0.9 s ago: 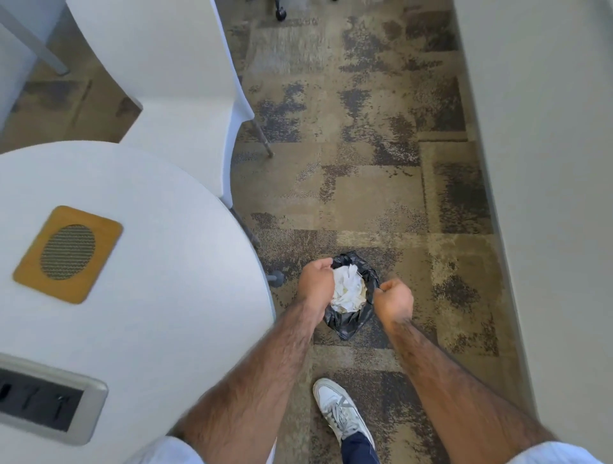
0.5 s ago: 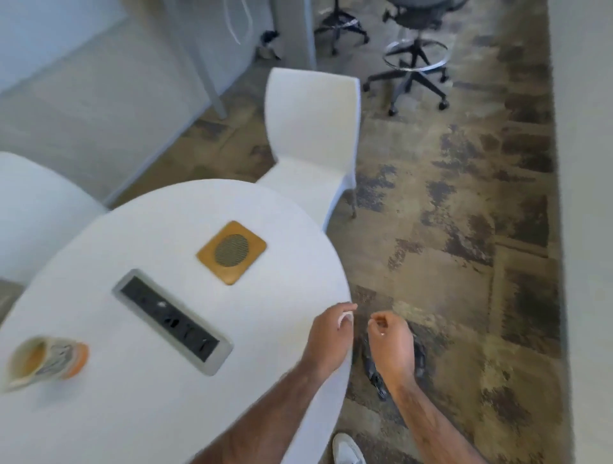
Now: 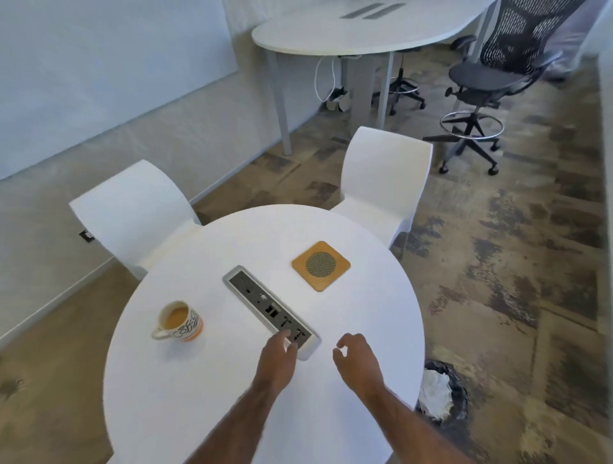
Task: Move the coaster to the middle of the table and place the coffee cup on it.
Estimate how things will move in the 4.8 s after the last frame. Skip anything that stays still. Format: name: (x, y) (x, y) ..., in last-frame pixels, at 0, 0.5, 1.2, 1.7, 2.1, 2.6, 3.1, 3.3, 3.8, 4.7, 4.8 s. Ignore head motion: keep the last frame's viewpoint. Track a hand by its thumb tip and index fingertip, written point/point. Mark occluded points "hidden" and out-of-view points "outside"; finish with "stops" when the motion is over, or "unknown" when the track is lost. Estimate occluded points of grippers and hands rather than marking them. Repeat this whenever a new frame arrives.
square wooden coaster with mesh center: (321, 265) (321, 265) (321, 265) (311, 278) (300, 274) (228, 336) (218, 354) (220, 353) (221, 354) stops
left hand: (292, 344)/(289, 333) (298, 299)/(294, 302) (315, 277)/(306, 280) (301, 287)/(302, 287) (272, 299)/(277, 297) (201, 353)/(205, 345) (193, 377)/(200, 375) (193, 380)/(199, 378) (192, 374)/(194, 371) (158, 332)/(162, 334) (158, 332)/(163, 334)
right hand: (337, 348)/(339, 346) (331, 295)/(338, 296) (333, 262)/(344, 257) (332, 282)/(332, 278) (321, 279)/(320, 276) (253, 331)/(253, 328) (243, 346)/(242, 337) (245, 345)/(244, 338) (243, 342)/(243, 338) (182, 336)/(182, 308) (181, 337)/(182, 309)

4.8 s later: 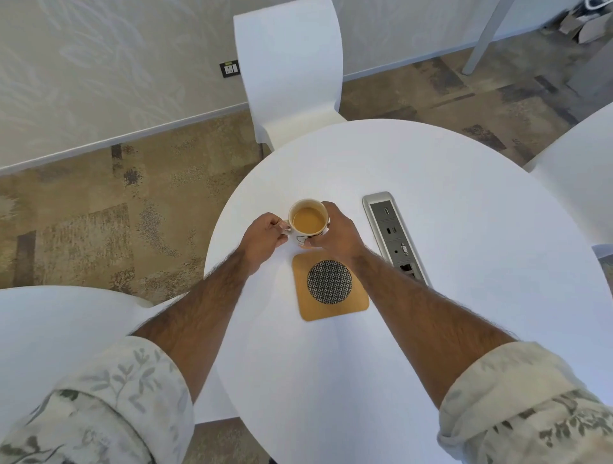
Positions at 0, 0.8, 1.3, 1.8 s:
patterned coffee cup: (308, 222) (330, 263) (335, 277) (336, 277)
left hand: (283, 224)/(285, 227) (304, 264)/(302, 272) (309, 280)/(309, 284) (310, 281)/(306, 289)
right hand: (305, 244)/(316, 212) (327, 291)/(335, 248) (331, 305)/(336, 260) (328, 303)/(337, 263)

